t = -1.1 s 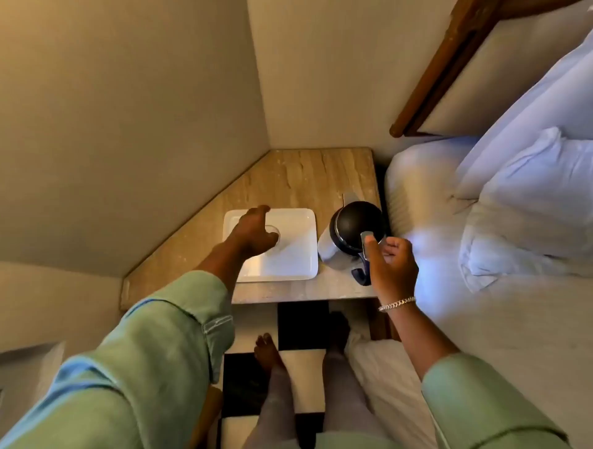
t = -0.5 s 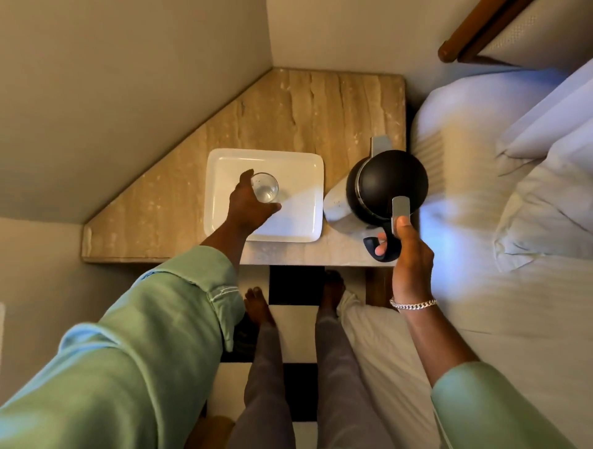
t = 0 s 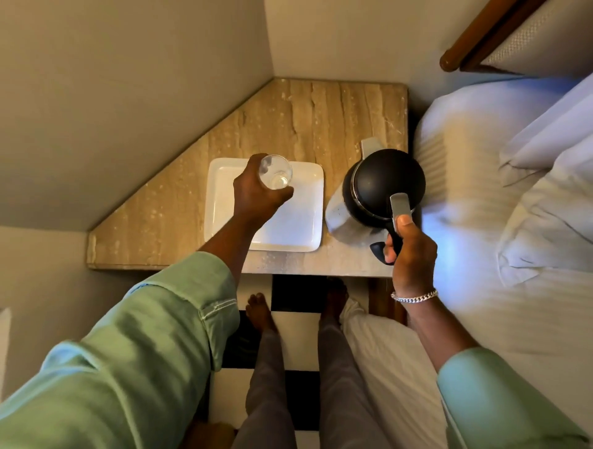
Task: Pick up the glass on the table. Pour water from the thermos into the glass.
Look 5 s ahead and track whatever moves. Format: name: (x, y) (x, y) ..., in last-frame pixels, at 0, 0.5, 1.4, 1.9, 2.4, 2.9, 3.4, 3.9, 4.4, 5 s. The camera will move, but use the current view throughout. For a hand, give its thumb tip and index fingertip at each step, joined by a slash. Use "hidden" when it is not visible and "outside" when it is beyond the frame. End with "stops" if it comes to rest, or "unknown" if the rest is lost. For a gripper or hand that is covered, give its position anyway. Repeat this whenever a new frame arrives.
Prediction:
clear drinking glass: (275, 174) (277, 145) (259, 126) (257, 123) (238, 112) (241, 135) (249, 141) (254, 154) (254, 155) (262, 173)
steel thermos with black lid: (373, 194) (369, 190) (432, 125) (470, 94) (468, 64) (549, 3) outside hidden hidden hidden
left hand: (293, 191)/(271, 162) (294, 173)/(273, 123) (291, 152)/(266, 88) (290, 148)/(263, 76) (270, 142)/(239, 66) (272, 166)/(247, 94) (278, 174)/(252, 99) (279, 185)/(252, 106) (284, 191)/(252, 111) (292, 206)/(259, 130)
right hand: (401, 215)/(390, 245) (419, 158)/(402, 198) outside/(505, 2) unknown

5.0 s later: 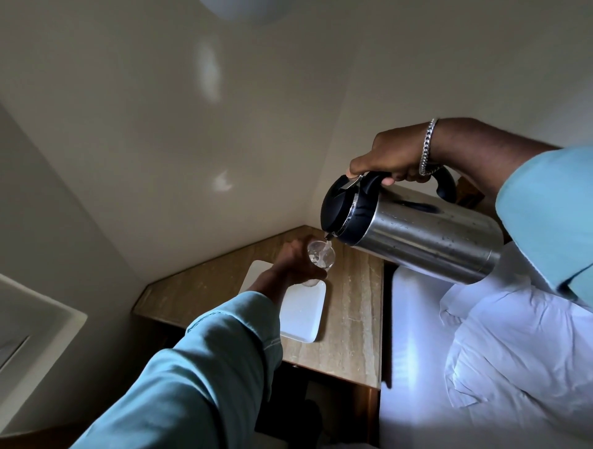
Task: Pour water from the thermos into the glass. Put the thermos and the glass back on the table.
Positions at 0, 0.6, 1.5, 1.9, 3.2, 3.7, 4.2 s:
clear drinking glass: (319, 259) (319, 262) (322, 265) (323, 264) (295, 291) stops
steel thermos with black lid: (412, 230) (413, 234) (413, 242) (412, 246) hidden hidden hidden
left hand: (328, 277)/(318, 244) (327, 279)/(319, 245) (331, 282)/(323, 250) (331, 282)/(323, 251) (304, 306)/(294, 281) (298, 305)/(290, 286) (305, 306)/(288, 280)
right hand: (346, 172)/(381, 178) (346, 178)/(379, 185) (349, 187)/(382, 192) (351, 189)/(388, 200) unknown

